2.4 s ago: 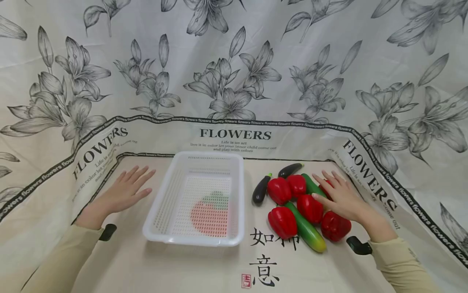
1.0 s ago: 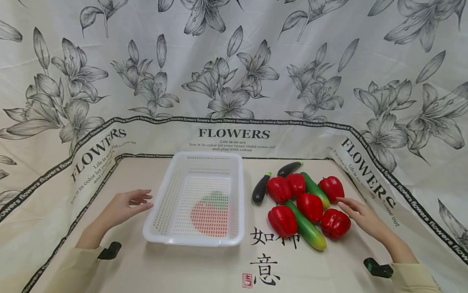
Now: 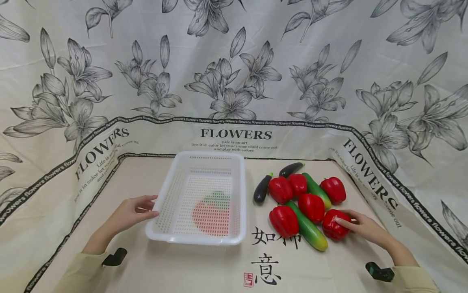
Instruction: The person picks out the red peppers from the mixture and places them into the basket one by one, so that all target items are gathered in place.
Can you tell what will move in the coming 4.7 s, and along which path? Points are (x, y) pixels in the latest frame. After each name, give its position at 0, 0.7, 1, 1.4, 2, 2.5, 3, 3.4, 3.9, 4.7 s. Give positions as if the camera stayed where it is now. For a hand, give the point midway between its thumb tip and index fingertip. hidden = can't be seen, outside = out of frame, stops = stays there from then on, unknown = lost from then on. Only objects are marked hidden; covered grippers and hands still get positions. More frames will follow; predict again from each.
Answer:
red bell pepper: (336, 225) (336, 225) (336, 225) (336, 225) (338, 225) (340, 213) (337, 205) (329, 196) (319, 186) (300, 175)
right hand: (344, 215) (346, 219) (345, 220) (344, 221) (347, 219) (351, 209) (346, 200) (338, 192) (328, 181) (310, 167)

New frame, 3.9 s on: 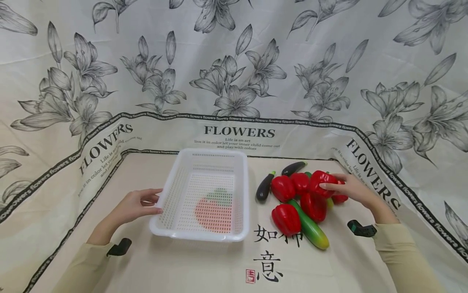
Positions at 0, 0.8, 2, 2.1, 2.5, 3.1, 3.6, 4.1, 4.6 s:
red bell pepper: (322, 185) (304, 174) (271, 162) (268, 162) (258, 160) (241, 158) (228, 159) (217, 162) (209, 164)
right hand: (331, 180) (313, 167) (278, 157) (275, 157) (265, 156) (247, 155) (235, 156) (225, 158) (217, 161)

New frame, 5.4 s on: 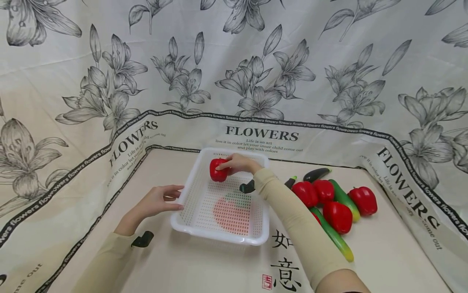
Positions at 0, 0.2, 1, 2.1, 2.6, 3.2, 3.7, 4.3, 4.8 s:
right hand: (227, 168) (226, 170) (223, 173) (224, 173) (232, 169) (238, 164) (247, 163) (259, 166) (271, 171)

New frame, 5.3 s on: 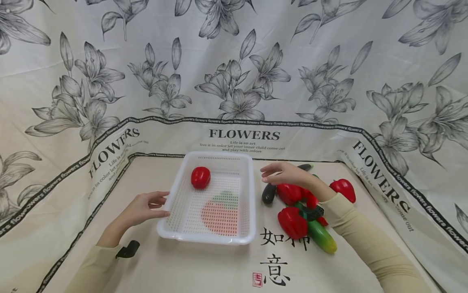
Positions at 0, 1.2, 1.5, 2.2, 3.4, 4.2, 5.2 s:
red bell pepper: (292, 223) (292, 223) (292, 223) (292, 223) (288, 226) (287, 225) (290, 210)
right hand: (269, 176) (300, 196) (302, 200) (299, 209) (291, 216) (289, 217) (294, 200)

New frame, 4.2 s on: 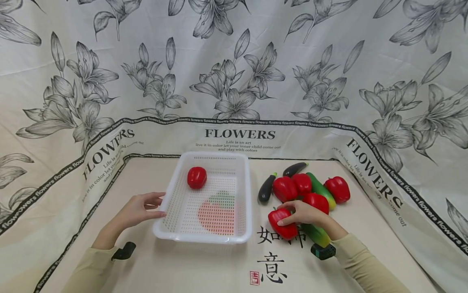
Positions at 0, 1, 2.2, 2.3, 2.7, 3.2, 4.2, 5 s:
red bell pepper: (283, 223) (286, 208) (281, 187) (280, 185) (273, 181) (265, 175) (245, 169) (230, 168)
right hand: (285, 215) (290, 199) (285, 178) (284, 176) (278, 173) (271, 167) (251, 162) (236, 163)

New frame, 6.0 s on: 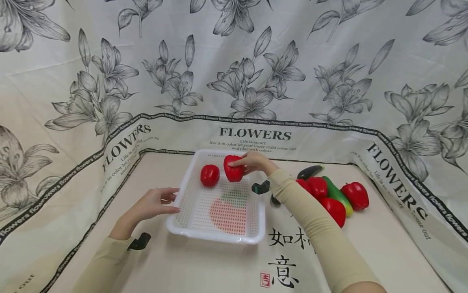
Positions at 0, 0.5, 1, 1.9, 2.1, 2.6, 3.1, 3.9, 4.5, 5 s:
red bell pepper: (234, 168) (229, 170) (228, 173) (229, 177) stops
right hand: (240, 165) (236, 167) (235, 169) (237, 172) (236, 171) (236, 172) (239, 171) (248, 165) (262, 161) (273, 164)

